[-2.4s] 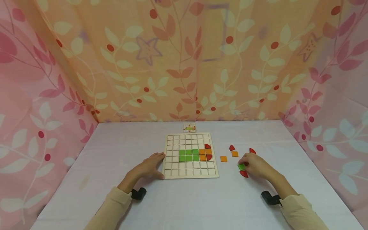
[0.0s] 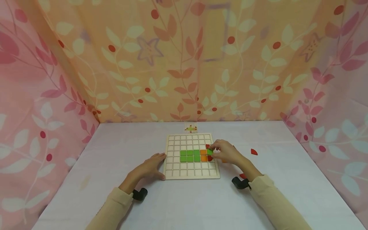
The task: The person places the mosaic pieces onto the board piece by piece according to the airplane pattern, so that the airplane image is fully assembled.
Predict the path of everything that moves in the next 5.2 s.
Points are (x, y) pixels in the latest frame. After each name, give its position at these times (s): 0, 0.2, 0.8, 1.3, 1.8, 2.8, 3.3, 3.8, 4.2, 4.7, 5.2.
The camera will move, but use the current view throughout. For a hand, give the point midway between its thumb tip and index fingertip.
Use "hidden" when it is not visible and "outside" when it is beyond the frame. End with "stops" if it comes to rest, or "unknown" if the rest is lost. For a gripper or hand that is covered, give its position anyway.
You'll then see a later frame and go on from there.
green square tile: (210, 152) (202, 152) (185, 154) (180, 156) (177, 158) stops
right hand: (210, 154) (202, 153) (184, 155) (177, 158) (175, 160) (175, 160) (176, 156) (190, 151) (204, 147) (219, 148) (229, 150)

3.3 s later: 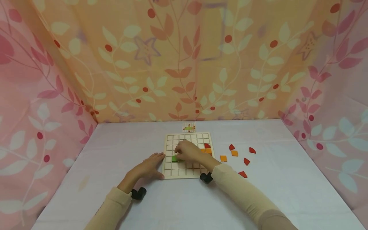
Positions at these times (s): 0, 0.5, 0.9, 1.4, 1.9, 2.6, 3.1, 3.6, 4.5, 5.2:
red quarter-circle tile: (232, 147) (232, 147) hidden hidden hidden (233, 146) (233, 146) (230, 146) (217, 141) (200, 139)
right hand: (174, 156) (189, 150) (202, 146) (217, 147) (227, 149) (233, 149) (233, 149) (230, 148) (216, 143) (199, 141)

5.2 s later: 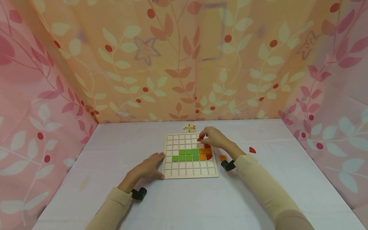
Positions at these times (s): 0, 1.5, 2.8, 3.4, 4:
red quarter-circle tile: (200, 139) (175, 151) stops
right hand: (199, 141) (173, 153) (173, 154) (184, 150) (210, 145)

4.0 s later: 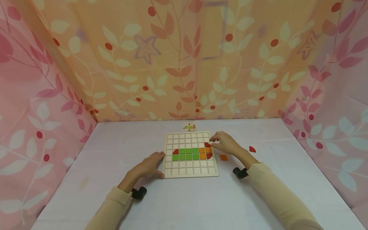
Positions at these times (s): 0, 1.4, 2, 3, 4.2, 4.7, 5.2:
red quarter-circle tile: (252, 149) (251, 148) (251, 148) (242, 144) (216, 137) (202, 136) (187, 142)
right hand: (210, 144) (250, 150) (251, 152) (241, 146) (214, 139) (200, 138) (186, 144)

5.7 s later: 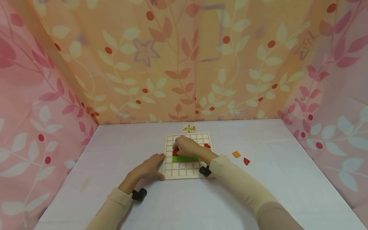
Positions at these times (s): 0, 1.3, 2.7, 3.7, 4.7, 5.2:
red quarter-circle tile: (175, 149) (168, 159) stops
right hand: (174, 153) (167, 161) (191, 152) (222, 160) stops

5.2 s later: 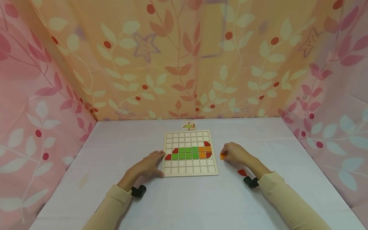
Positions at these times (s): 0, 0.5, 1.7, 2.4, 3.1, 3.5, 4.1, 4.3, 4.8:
orange square tile: (223, 156) (223, 156) (212, 147) (194, 143) (188, 144) stops
right hand: (222, 159) (222, 159) (211, 149) (193, 144) (186, 145) (187, 144) (204, 144) (213, 146) (235, 155)

